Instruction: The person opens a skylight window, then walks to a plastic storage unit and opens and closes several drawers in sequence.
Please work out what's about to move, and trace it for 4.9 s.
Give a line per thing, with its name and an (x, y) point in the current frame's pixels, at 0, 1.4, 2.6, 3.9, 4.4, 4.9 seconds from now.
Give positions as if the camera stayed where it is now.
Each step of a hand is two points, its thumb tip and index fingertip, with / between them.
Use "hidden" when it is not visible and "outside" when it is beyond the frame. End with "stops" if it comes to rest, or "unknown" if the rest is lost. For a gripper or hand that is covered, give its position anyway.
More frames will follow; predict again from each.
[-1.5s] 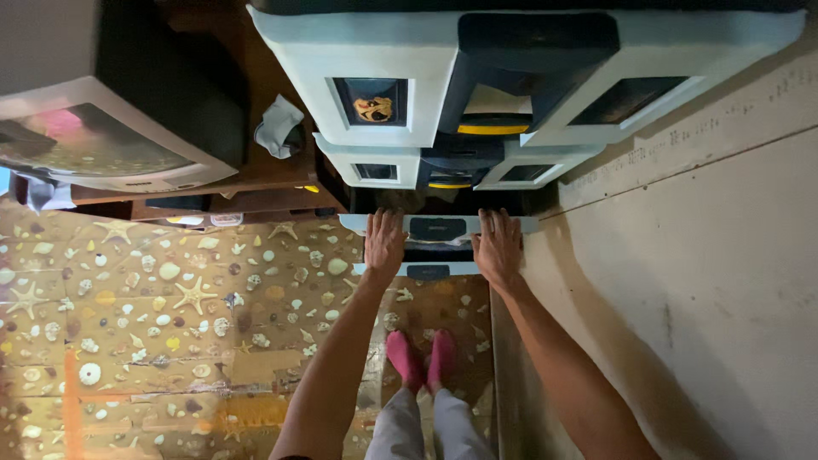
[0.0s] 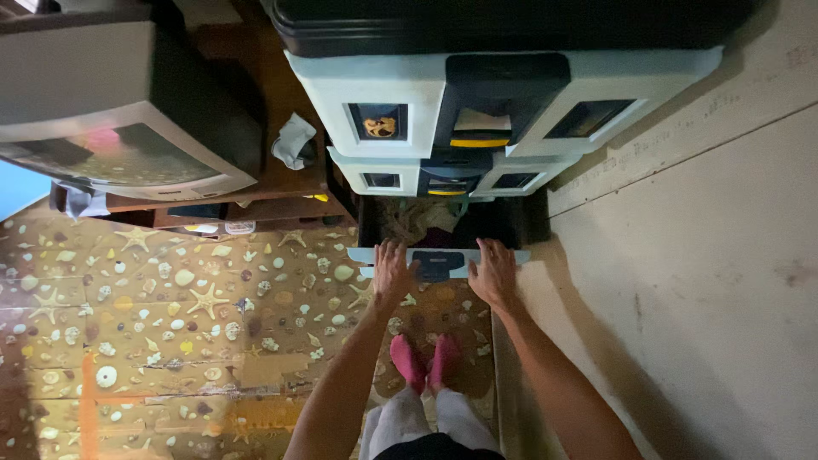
light blue drawer with dark pictures and yellow handle: (450, 178) (453, 176) (458, 189) (463, 202) stops
left hand: (416, 259)/(403, 236) (442, 185)/(447, 193) (443, 202)/(448, 210) (448, 238)/(441, 219) (449, 209)/(429, 172) (427, 206)/(421, 173)
right hand: (470, 261)/(480, 238) (462, 185)/(456, 198) (465, 203)/(458, 212) (477, 220)/(489, 218) (483, 210)/(513, 169) (496, 210)/(512, 174)

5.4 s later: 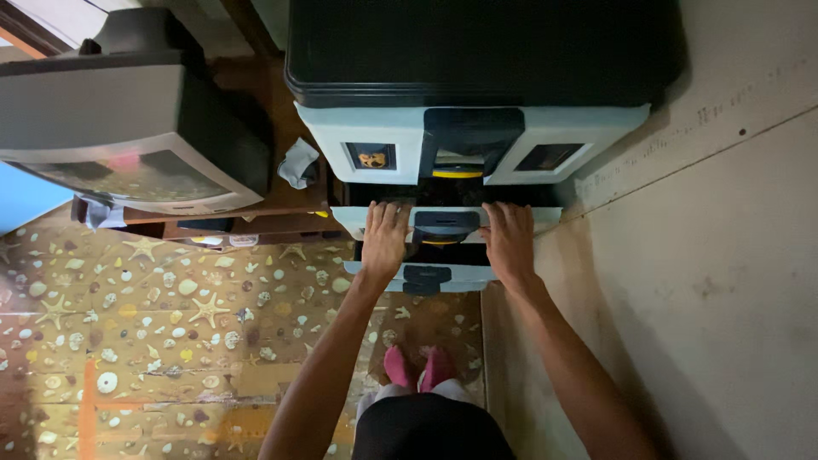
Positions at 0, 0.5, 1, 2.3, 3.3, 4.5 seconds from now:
light blue drawer with dark pictures and yellow handle: (445, 226) (445, 242) (446, 266) stops
left hand: (409, 227)/(407, 202) (409, 243)/(409, 218) (402, 265)/(405, 242) (429, 206)/(421, 195) (447, 168)/(448, 180) (440, 176)/(439, 189)
right hand: (482, 228)/(486, 204) (481, 246)/(487, 220) (481, 270)/(488, 246) (473, 209)/(476, 202) (474, 162)/(456, 179) (467, 176)/(454, 186)

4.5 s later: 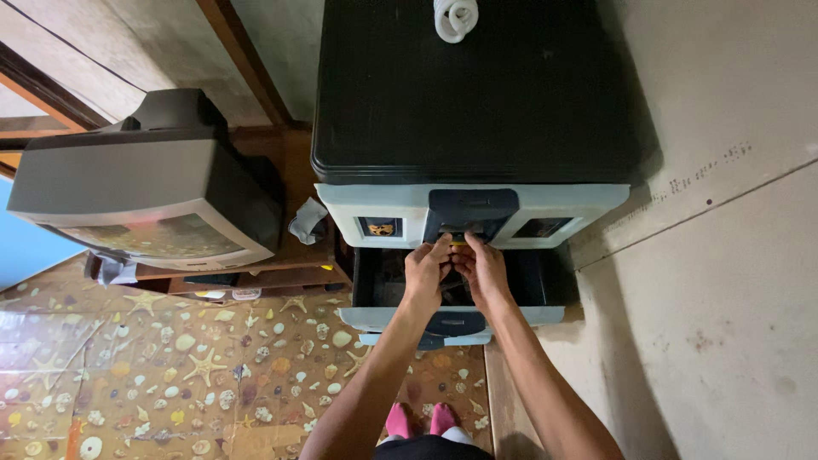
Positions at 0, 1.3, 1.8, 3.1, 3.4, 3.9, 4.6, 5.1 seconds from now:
light blue drawer with orange picture and yellow handle: (467, 218) (469, 218) (470, 229) (473, 252) (474, 256) (472, 255) (470, 261) (471, 274)
left hand: (445, 236)/(445, 248) (478, 231)/(447, 186) (491, 235)/(448, 189) (447, 265)/(434, 218) (449, 265)/(437, 219) (451, 265)/(423, 191) (452, 278)/(416, 184) (450, 298)/(430, 247)
right hand: (470, 236)/(459, 245) (476, 235)/(456, 247) (480, 245)/(461, 240) (475, 267)/(461, 280) (478, 279)/(478, 282) (469, 266)/(524, 201) (510, 219)/(528, 180) (513, 222)/(530, 181)

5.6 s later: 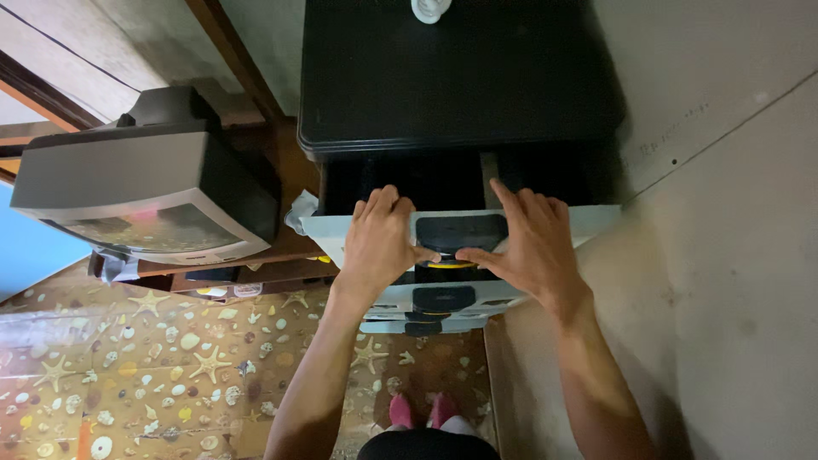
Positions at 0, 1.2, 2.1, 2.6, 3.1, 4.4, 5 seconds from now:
left hand: (431, 261)/(410, 212) (424, 218)/(409, 210) (444, 255)/(423, 215) (445, 245)/(427, 212) (447, 239)/(436, 211) (445, 295)/(429, 251) (431, 351)/(414, 304)
right hand: (459, 264)/(500, 189) (484, 213)/(494, 183) (472, 243)/(490, 210) (474, 242)/(492, 207) (475, 241)/(487, 209) (465, 284)/(490, 236) (453, 337)/(482, 291)

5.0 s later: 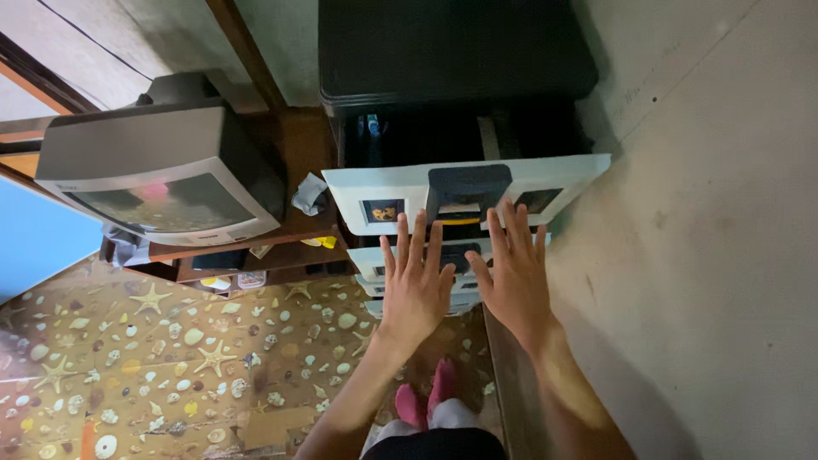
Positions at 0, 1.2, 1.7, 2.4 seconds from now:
left hand: (450, 268)/(435, 223) (497, 272)/(494, 228) (508, 267)/(520, 226) (539, 322)/(569, 287)
right hand: (469, 255)/(494, 212) (513, 263)/(541, 222) (519, 266)/(560, 241) (547, 331)/(601, 321)

